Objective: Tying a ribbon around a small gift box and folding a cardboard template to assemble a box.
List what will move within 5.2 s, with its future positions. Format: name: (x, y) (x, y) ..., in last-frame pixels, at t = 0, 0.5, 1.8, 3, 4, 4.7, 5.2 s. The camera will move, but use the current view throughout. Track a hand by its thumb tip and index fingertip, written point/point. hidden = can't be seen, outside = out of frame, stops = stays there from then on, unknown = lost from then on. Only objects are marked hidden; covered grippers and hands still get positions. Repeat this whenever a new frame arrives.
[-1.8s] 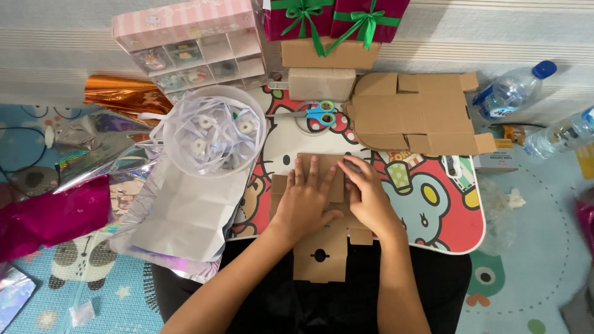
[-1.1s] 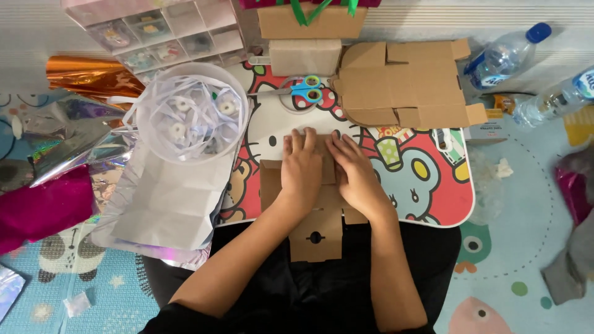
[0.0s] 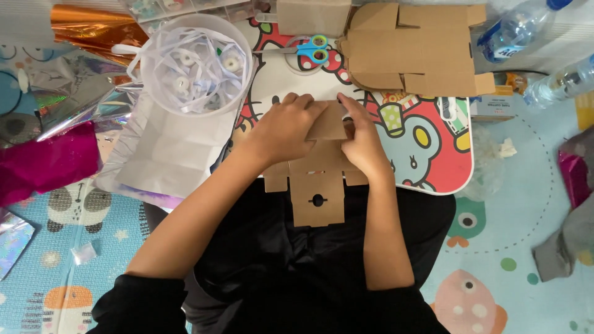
brown cardboard box template: (316, 158) (314, 161) (319, 156) (321, 150) (323, 129) (321, 119) (319, 116)
left hand: (305, 135)/(321, 106) (322, 191)/(325, 150) (326, 148)/(321, 118) (326, 141)/(327, 118) (295, 139)/(303, 115) (296, 167)/(303, 158) (302, 154)/(292, 139)
right hand: (347, 132)/(337, 94) (343, 124)/(328, 113) (332, 143)/(332, 118) (337, 126)/(330, 116) (346, 127)/(349, 123) (346, 171)/(337, 154) (337, 153)/(334, 133)

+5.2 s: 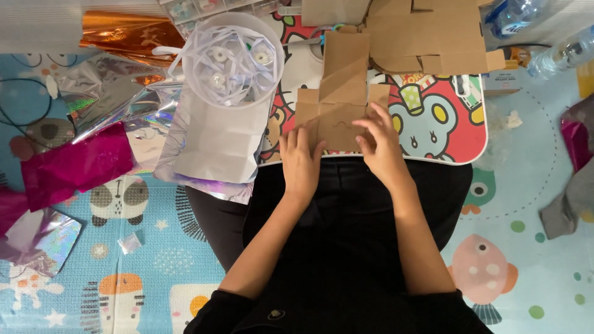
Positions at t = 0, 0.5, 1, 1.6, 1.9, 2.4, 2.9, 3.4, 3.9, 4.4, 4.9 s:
brown cardboard box template: (341, 104) (338, 99) (341, 101) (338, 101) (340, 100) (338, 99) (337, 101) (337, 96) (342, 93) (336, 83) (335, 79)
left hand: (326, 141)/(316, 128) (329, 148)/(331, 124) (331, 146)/(338, 124) (333, 151)/(337, 133) (334, 152)/(337, 137) (331, 155)/(333, 138) (327, 160)/(330, 144) (328, 158)/(331, 142) (339, 166)/(335, 142) (329, 140)/(325, 91) (330, 140)/(319, 127)
right hand: (359, 138)/(356, 119) (351, 157)/(345, 127) (349, 147)/(343, 128) (348, 141)/(342, 123) (348, 144)/(342, 129) (344, 146)/(340, 147) (342, 145)/(339, 144) (343, 148)/(338, 139) (352, 158)/(343, 138) (340, 142)/(346, 96) (339, 133)/(356, 137)

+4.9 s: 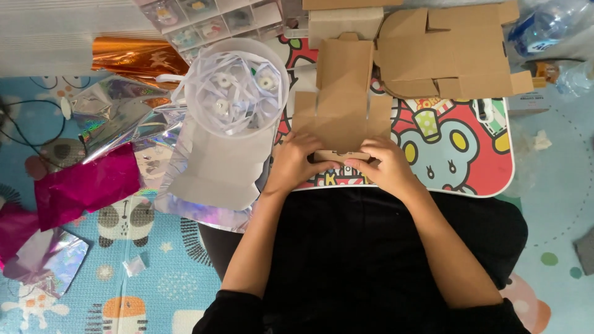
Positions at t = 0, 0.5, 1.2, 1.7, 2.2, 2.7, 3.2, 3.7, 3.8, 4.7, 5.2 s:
left hand: (337, 167)/(325, 154) (334, 165)/(332, 158) (332, 166)/(331, 160) (335, 161)/(331, 152) (334, 168)/(327, 162) (336, 169)/(330, 164) (335, 152)/(331, 137) (331, 145)/(326, 141) (331, 144)/(326, 141) (316, 138)/(301, 114) (330, 146)/(322, 103)
right hand: (346, 161)/(364, 165) (342, 157)/(352, 163) (341, 164)/(348, 164) (341, 158)/(344, 154) (347, 165)/(345, 160) (347, 166)/(345, 161) (346, 152)/(349, 139) (343, 150)/(351, 139) (344, 148)/(351, 140) (342, 144)/(352, 140) (342, 143)/(352, 141)

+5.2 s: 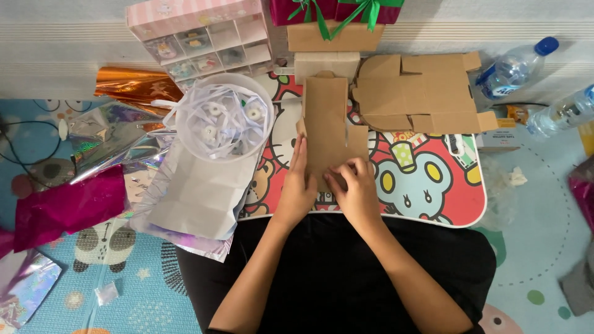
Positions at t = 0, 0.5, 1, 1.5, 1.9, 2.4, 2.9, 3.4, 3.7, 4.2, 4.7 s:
brown cardboard box template: (327, 136) (326, 135) (324, 136) (325, 137) (315, 135) (313, 133) (314, 135) (314, 135) (321, 139) (307, 148) (310, 146)
left hand: (312, 177)/(304, 137) (315, 194)/(317, 146) (329, 200)/(319, 148) (326, 193)/(314, 146) (278, 167)/(273, 136) (285, 167)/(284, 137) (294, 167)/(290, 135) (295, 171)/(291, 143) (294, 157)/(293, 146) (314, 178)/(309, 150) (326, 182)/(321, 151)
right hand: (324, 175)/(333, 173) (326, 176)/(333, 173) (326, 176)/(334, 174) (352, 171)/(367, 156) (351, 175)/(363, 159) (335, 176)/(342, 152) (332, 179)/(338, 155) (333, 175)/(340, 153) (325, 184)/(336, 152) (323, 187)/(329, 157) (323, 183)/(331, 155)

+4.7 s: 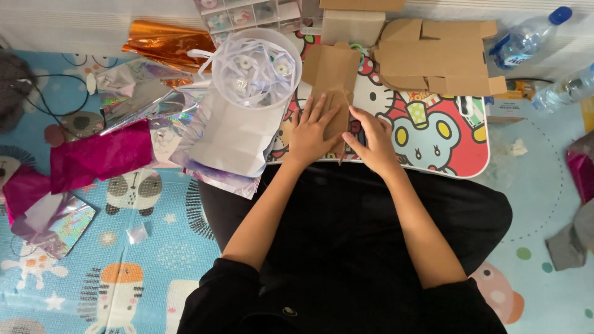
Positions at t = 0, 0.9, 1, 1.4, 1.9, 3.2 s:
left hand: (342, 138)/(338, 109) (341, 138)/(348, 113) (340, 138)/(346, 112) (324, 133)/(325, 102) (323, 131)/(327, 105) (326, 127)/(329, 106)
right hand: (341, 135)/(349, 110) (339, 134)/(349, 106) (337, 135)/(347, 105) (337, 133)/(337, 108) stops

